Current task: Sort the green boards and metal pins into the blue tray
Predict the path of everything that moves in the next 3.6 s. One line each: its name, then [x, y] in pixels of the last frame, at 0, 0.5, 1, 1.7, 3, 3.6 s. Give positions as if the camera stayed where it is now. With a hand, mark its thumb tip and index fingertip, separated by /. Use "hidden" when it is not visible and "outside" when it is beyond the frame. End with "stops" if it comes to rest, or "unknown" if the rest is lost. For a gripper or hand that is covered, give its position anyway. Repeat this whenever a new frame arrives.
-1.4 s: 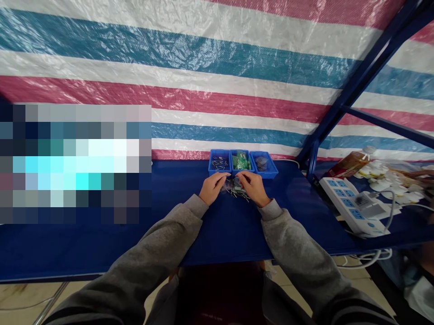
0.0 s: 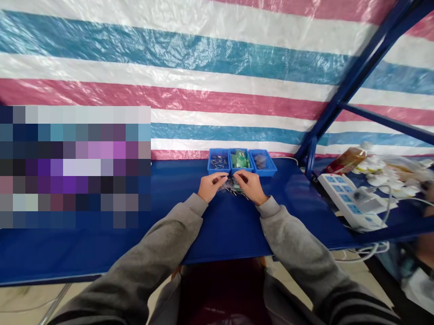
small clear plastic bag: [229, 182] [225, 185] [220, 186] [227, 185] stops
left hand: [228, 178]/[228, 176] [228, 177]/[229, 173] [220, 161]/[218, 169] [222, 191]/[224, 185] [228, 178]/[228, 182] [229, 178]/[226, 184]
right hand: [235, 175]/[233, 179] [228, 183]/[229, 183] [236, 174]/[233, 177] [236, 181]/[236, 183] [231, 180]/[230, 181] [234, 179]/[229, 172]

